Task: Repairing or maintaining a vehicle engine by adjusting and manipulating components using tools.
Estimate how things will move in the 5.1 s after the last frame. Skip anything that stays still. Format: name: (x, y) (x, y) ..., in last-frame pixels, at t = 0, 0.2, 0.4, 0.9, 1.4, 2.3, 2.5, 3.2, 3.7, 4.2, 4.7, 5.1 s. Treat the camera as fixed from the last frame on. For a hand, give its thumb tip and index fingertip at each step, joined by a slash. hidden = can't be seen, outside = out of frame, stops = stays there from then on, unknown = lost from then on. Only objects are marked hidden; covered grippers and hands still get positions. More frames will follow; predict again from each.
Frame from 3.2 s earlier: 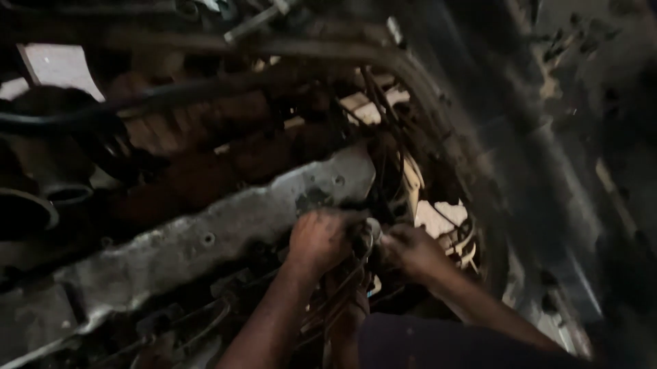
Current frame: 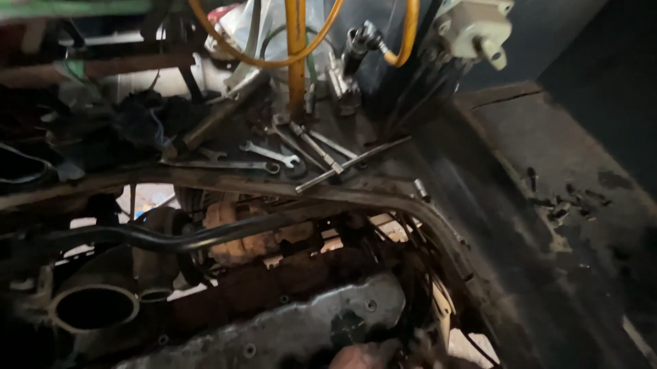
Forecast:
large open-end wrench: hidden (455, 272) (481, 222) (492, 217) (505, 212) stops
long ring spanner: (334, 145) (334, 145) (334, 145) (334, 145) (319, 133) (428, 238) (463, 311) (452, 364) (468, 360) outside (454, 368) (453, 360)
left hand: (383, 355)/(392, 339) (381, 352)/(392, 338) (376, 352)/(382, 346) (383, 360)/(387, 353) (386, 368)/(396, 349) (387, 344)/(382, 344) (396, 346)/(398, 337) (395, 340)/(397, 334) (396, 356)/(390, 345) (387, 367)/outside (389, 347)/(395, 346) (387, 348)/(391, 343)
right hand: (435, 344)/(425, 326) (465, 283)/(466, 288) (494, 231)/(505, 234) (399, 158)/(396, 152) (327, 130)/(329, 129) (443, 251)/(440, 244) (482, 328)/(483, 330) outside/(477, 352) outside/(480, 359) outside outside/(452, 365) outside/(471, 362)

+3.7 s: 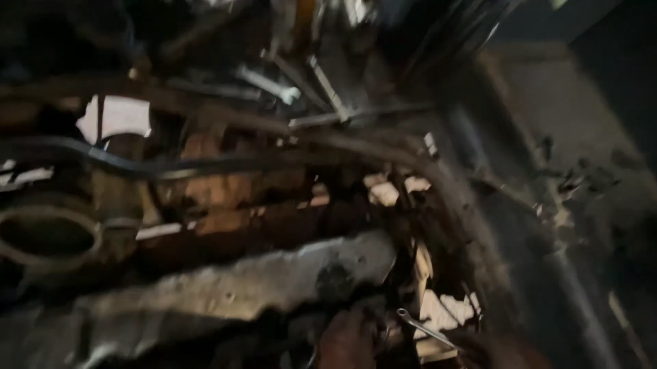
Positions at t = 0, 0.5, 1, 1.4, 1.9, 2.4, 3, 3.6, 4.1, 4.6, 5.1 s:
long ring spanner: (439, 336) (420, 351) (427, 345) (428, 337) (430, 338) (426, 334) (421, 338) outside outside outside outside
left hand: (366, 325)/(361, 313) (357, 334)/(369, 340) (363, 317)/(369, 316) (360, 317)/(365, 312) (366, 319)/(370, 320) (365, 323)/(369, 316) (355, 329)/(361, 325) (308, 350)/(311, 340) (311, 351)/(321, 345) stops
right hand: (462, 349)/(450, 335) (426, 363)/(416, 346) (433, 356)/(424, 340) (442, 350)/(444, 340) (454, 350)/(453, 339) (458, 363)/(438, 328) (451, 355)/(435, 338) outside outside outside outside

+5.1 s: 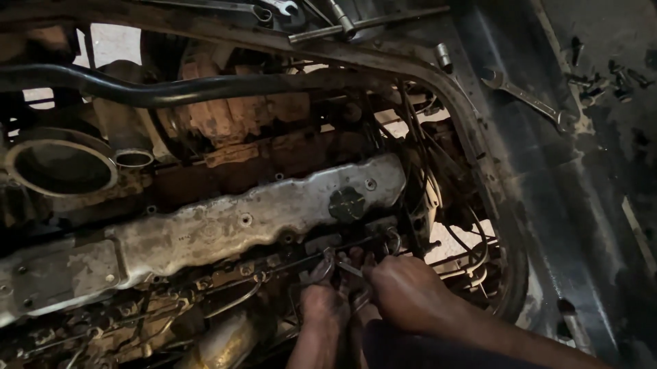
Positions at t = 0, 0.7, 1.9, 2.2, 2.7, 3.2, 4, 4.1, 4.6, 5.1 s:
left hand: (328, 260)/(333, 256) (322, 268)/(327, 268) (252, 251)/(259, 250) (261, 244)/(268, 245) (267, 247)/(274, 248) (262, 264)/(279, 266) (264, 259)/(274, 261) (253, 272)/(262, 272) (145, 305)/(150, 288) (145, 283)/(154, 286)
right hand: (379, 292)/(376, 286) (377, 299)/(369, 282) (282, 302)/(293, 296) (282, 295)/(296, 288) (269, 315)/(282, 302) (275, 329)/(281, 313) (276, 311)/(285, 311) (273, 310)/(282, 310) (237, 357)/(251, 345) (166, 358)/(180, 347)

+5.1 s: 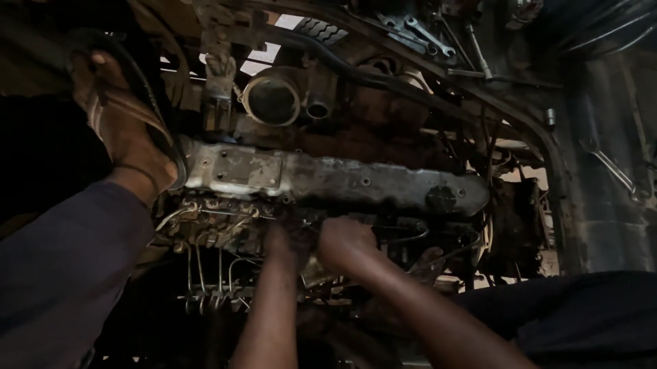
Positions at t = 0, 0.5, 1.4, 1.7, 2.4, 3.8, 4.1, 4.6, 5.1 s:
left hand: (283, 211)/(291, 215) (288, 213)/(298, 210) (288, 210)/(295, 210) (288, 212)/(295, 211) (253, 228)/(255, 239) (249, 219)/(255, 213) (233, 229)/(240, 224) (225, 265)/(233, 262) (237, 220)/(247, 222)
right hand: (330, 250)/(336, 248) (313, 261)/(321, 250) (321, 258)/(325, 260) (323, 263)/(327, 263) (334, 259)/(339, 260) (230, 254)/(241, 242) (238, 258)/(249, 247) (248, 252)/(250, 249) (252, 256)/(257, 253)

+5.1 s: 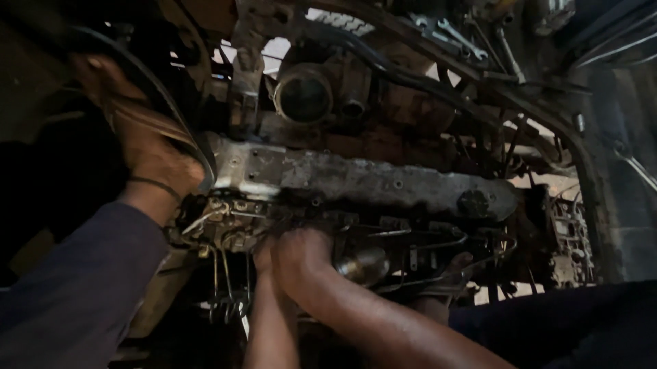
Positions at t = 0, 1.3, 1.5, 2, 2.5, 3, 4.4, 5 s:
left hand: (268, 225)/(276, 227) (224, 178)/(232, 168) (202, 148)/(205, 133) (151, 109)/(128, 76) (161, 119)/(134, 90) (173, 147)/(130, 80) (77, 120)/(100, 101) (91, 60)/(73, 47)
right hand: (289, 265)/(292, 261) (196, 243)/(203, 240) (207, 254)/(214, 245) (214, 248)/(217, 236) (213, 247)/(217, 243) (218, 251)/(218, 246) (594, 189)/(612, 190) (188, 230)/(193, 219)

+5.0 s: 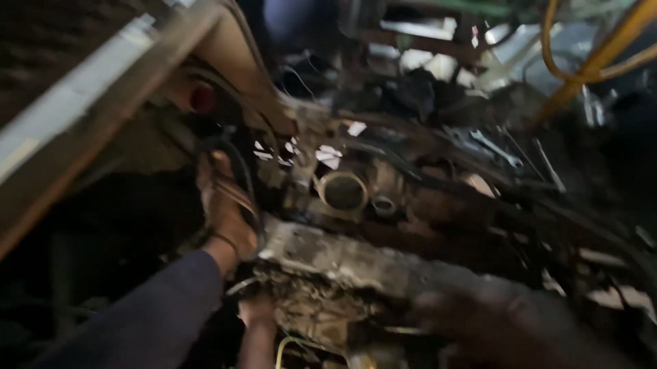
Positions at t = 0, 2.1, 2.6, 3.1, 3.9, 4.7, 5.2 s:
left hand: (217, 170)/(209, 158) (260, 230)/(256, 230) (256, 223)/(248, 217) (255, 230)/(222, 221) (327, 309)/(327, 298) (348, 294)/(347, 281) (340, 296)/(343, 272)
right hand: (256, 298)/(262, 287) (263, 367)/(269, 349) unknown

